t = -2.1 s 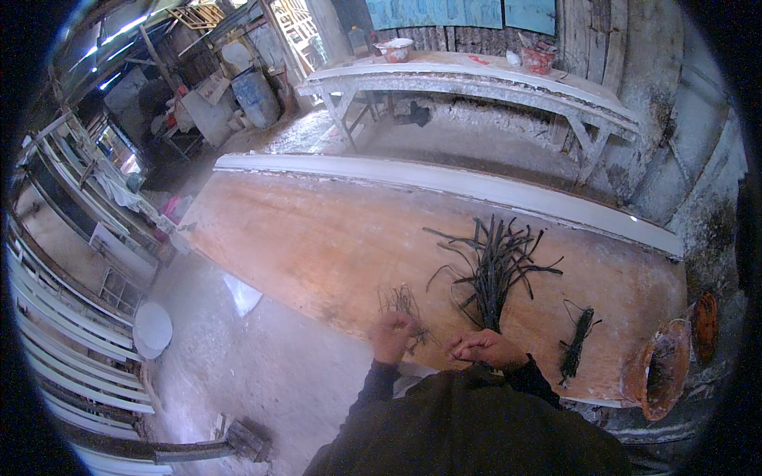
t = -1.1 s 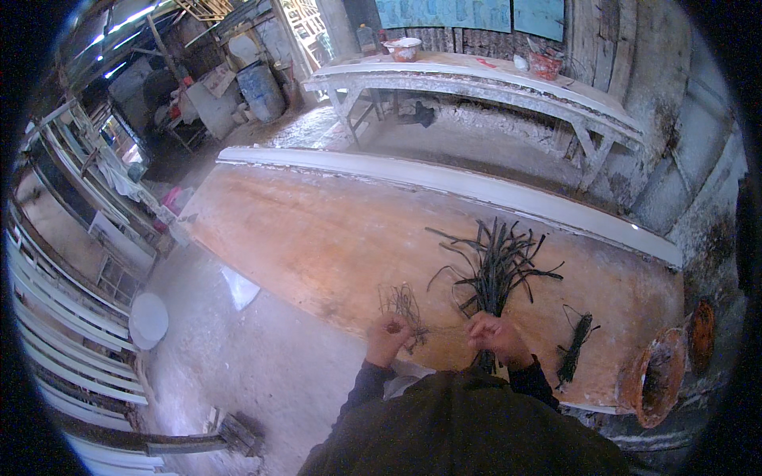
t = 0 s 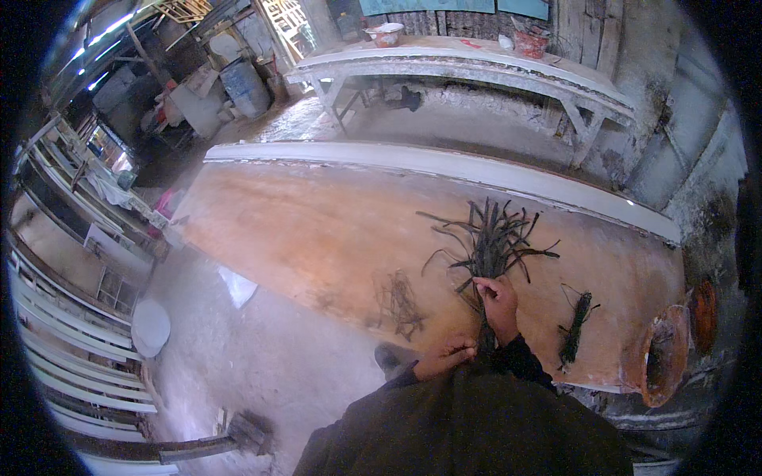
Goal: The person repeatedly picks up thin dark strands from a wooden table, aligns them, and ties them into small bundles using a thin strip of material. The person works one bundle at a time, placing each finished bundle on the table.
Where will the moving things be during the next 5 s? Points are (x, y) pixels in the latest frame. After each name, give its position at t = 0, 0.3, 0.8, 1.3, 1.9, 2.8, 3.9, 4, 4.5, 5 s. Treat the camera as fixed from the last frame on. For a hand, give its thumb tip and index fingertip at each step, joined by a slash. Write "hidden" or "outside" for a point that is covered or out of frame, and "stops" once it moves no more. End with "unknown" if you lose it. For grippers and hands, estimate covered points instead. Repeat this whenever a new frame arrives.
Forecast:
thin dark strand: (479, 315) (472, 321) (400, 325) (410, 312) (402, 296) hidden hidden hidden hidden hidden
left hand: (473, 355)/(470, 355) (462, 352)/(458, 351) (371, 307)/(371, 307) (383, 290)/(387, 288) (400, 277)/(402, 267) (481, 322)/(485, 307) (466, 310)/(477, 303) (467, 309)/(478, 304) (476, 294)/(484, 279) (493, 319)/(488, 283)
right hand: (482, 286)/(480, 280) (481, 295)/(481, 292) (436, 354)/(437, 350) (433, 349)/(439, 347) (488, 303)/(495, 298) (491, 285)/(498, 277) (492, 283)/(488, 270) (493, 283)/(487, 270) (497, 285)/(492, 276) (495, 290)/(491, 279)

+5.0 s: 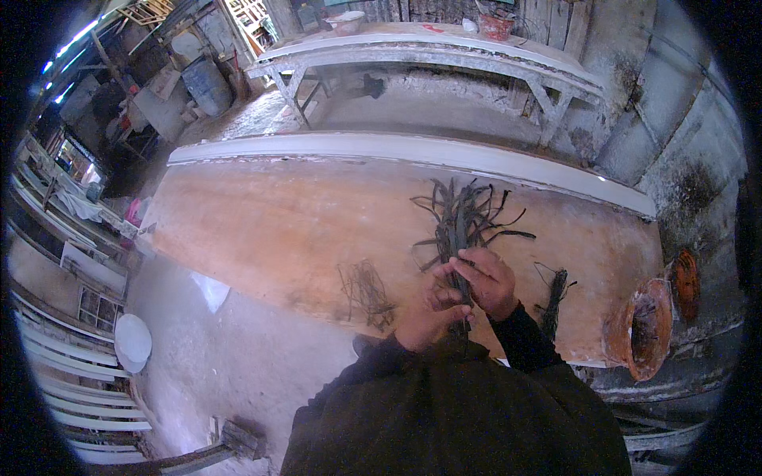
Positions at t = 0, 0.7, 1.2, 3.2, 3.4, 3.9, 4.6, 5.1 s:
long flat dark strip: (458, 252) (402, 245) (422, 295) (408, 279) (411, 278) (414, 279) (414, 279) (406, 267)
left hand: (464, 304)/(456, 267) (392, 291)/(397, 277) (402, 303)/(414, 290) (414, 303)/(405, 281) (417, 307)/(402, 278) (422, 312)/(404, 276) (415, 310)/(401, 279) (418, 309)/(399, 279)
right hand: (464, 274)/(458, 263) (468, 299)/(455, 295) (443, 299)/(445, 293) (425, 317)/(429, 311) (427, 310)/(428, 306) (428, 309)/(428, 307) (429, 312)/(427, 312) (427, 314)/(428, 304)

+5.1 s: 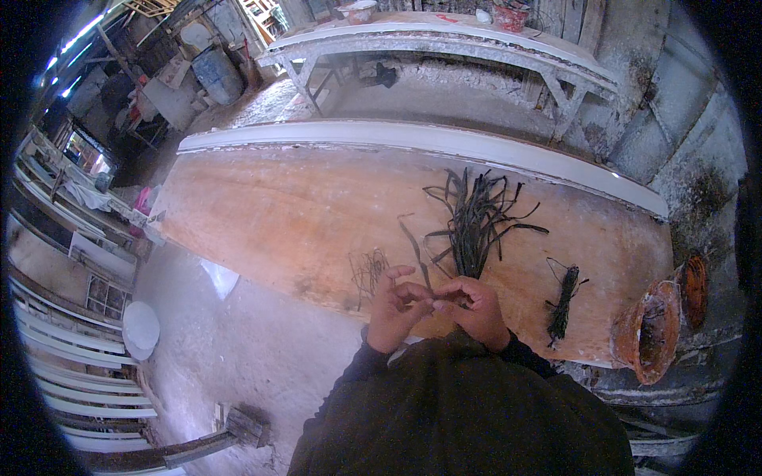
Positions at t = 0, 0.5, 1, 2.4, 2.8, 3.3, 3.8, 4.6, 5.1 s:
long flat dark strip: (419, 258) (432, 263) (443, 275) (445, 278) (444, 281) (338, 292) (199, 334) (416, 311) (417, 297)
narrow dark strand: hidden hidden hidden hidden hidden (468, 279) (497, 252) (405, 264) (405, 264)
left hand: (430, 301)/(412, 270) (429, 305)/(416, 274) (430, 309)/(421, 279) (436, 307)/(434, 302) (434, 308)/(435, 304) (277, 301)/(285, 287) (196, 336)/(202, 334) (391, 316)/(390, 309) (337, 307)/(335, 301)
right hand: (439, 307)/(440, 296) (438, 307)/(439, 299) (441, 305)/(444, 302) (443, 309)/(450, 304) (443, 306)/(450, 301) (487, 277)/(491, 276) (500, 269)/(505, 265) (436, 324)/(431, 311) (518, 270)/(514, 280)

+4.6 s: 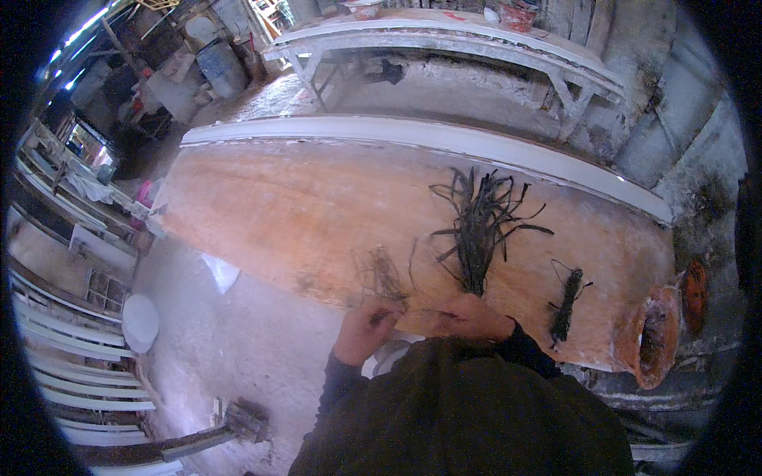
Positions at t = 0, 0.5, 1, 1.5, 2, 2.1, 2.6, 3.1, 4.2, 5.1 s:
long flat dark strip: (419, 311) (421, 296) (379, 288) (419, 249) (404, 255) (398, 253) (398, 265) (425, 303) (425, 281) (428, 303)
left hand: (394, 316)/(394, 308) (340, 305)/(338, 300) (367, 298)/(363, 295) (421, 296)/(424, 292) (421, 297)/(423, 295) (420, 297)/(422, 297) (415, 296)/(418, 298) (419, 302)/(412, 302) (427, 314)/(403, 279) (423, 303)/(423, 296)
right hand: (439, 324)/(434, 310) (523, 272)/(519, 281) (522, 255)/(513, 246) (430, 302)/(426, 298) (429, 302)/(431, 298) (428, 303)/(430, 298) (429, 312)/(426, 305) (435, 302)/(434, 297) (437, 309)/(432, 299) (437, 303)/(428, 299)

